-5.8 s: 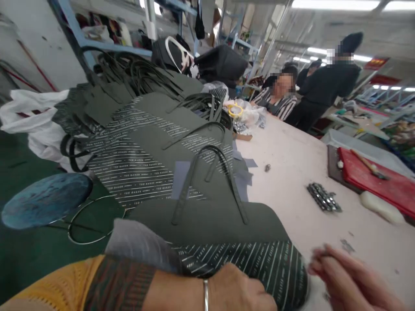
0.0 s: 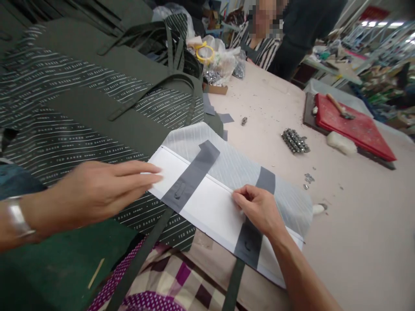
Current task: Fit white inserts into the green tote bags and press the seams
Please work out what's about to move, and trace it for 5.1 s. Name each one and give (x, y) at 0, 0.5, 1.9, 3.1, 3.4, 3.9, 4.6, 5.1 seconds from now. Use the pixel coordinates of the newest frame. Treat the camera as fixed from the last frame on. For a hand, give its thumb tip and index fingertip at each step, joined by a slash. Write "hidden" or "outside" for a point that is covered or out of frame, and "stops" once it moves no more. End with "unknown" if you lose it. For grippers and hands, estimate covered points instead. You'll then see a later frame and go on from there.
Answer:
green tote bag panel with printed lining: (224, 194) (221, 191) (217, 187) (212, 179) (213, 184) (218, 191) (214, 183) (210, 181)
white-handled metal tool: (319, 209) (319, 209) (319, 209) (316, 217) (316, 219) (337, 225) (255, 197) (255, 201)
left hand: (153, 187)/(174, 183) (209, 197)/(221, 194) (210, 196)/(219, 194) (205, 189)/(224, 193) (204, 189)/(223, 193) (207, 195)/(222, 193) stops
right hand: (237, 195)/(235, 201) (231, 194)/(234, 199) (223, 186)/(228, 196) (329, 224)/(316, 199) (330, 228)/(319, 220) (363, 217)/(367, 213) (279, 184)/(279, 185) (279, 190)/(281, 188)

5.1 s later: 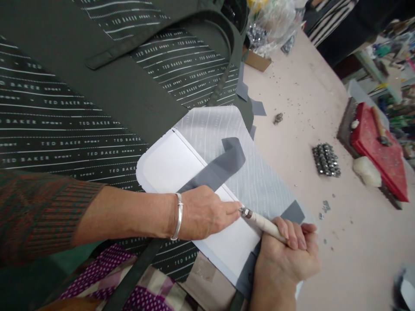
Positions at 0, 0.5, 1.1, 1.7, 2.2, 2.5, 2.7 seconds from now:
green tote bag panel with printed lining: (224, 194) (225, 195) (223, 192) (221, 195) (221, 197) (223, 199) (223, 204)
white-handled metal tool: (271, 229) (286, 244) hidden (203, 238) hidden hidden hidden
left hand: (223, 218)/(236, 215) (224, 218)/(237, 216) (223, 218)/(231, 217) (225, 215)/(229, 214) (220, 216)/(227, 214) (220, 214)/(224, 210) (220, 215)/(223, 211)
right hand: (310, 231)/(314, 231) (357, 248)/(343, 245) (332, 243)/(310, 235) (246, 149)/(232, 160) (263, 171)/(243, 176) (374, 225)/(338, 225) (320, 212)/(294, 211)

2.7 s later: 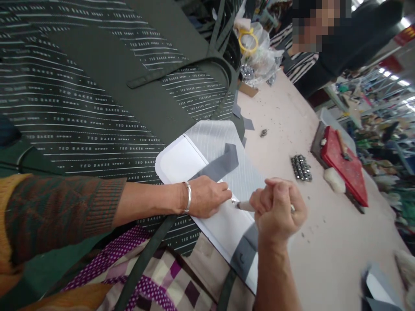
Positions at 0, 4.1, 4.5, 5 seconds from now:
green tote bag panel with printed lining: (117, 104) (164, 155) (156, 174) (106, 221)
left hand: (218, 202)/(221, 200) (170, 122)/(176, 107) (175, 139)/(178, 127) (147, 184)/(150, 167)

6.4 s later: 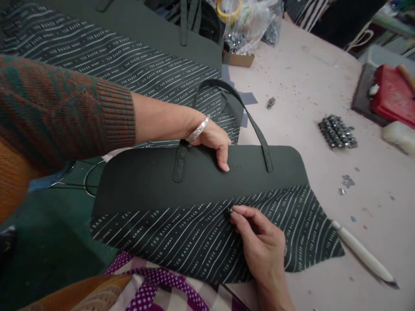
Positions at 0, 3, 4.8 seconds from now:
small metal snap fastener: (231, 210) (225, 191) hidden
right hand: (236, 214)/(233, 210) (232, 195)/(227, 195) (356, 218)/(356, 216)

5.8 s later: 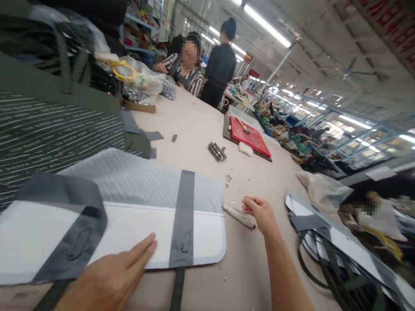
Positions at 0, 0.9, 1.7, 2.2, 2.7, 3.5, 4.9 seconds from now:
white-handled metal tool: (240, 217) (240, 217) (240, 217) (216, 213) (184, 208) (175, 207) (122, 204)
small metal washer: (244, 204) (157, 215) (157, 213) (157, 213) hidden hidden hidden
right hand: (243, 196)/(243, 200) (147, 211)/(153, 217) (191, 197)/(199, 193) unknown

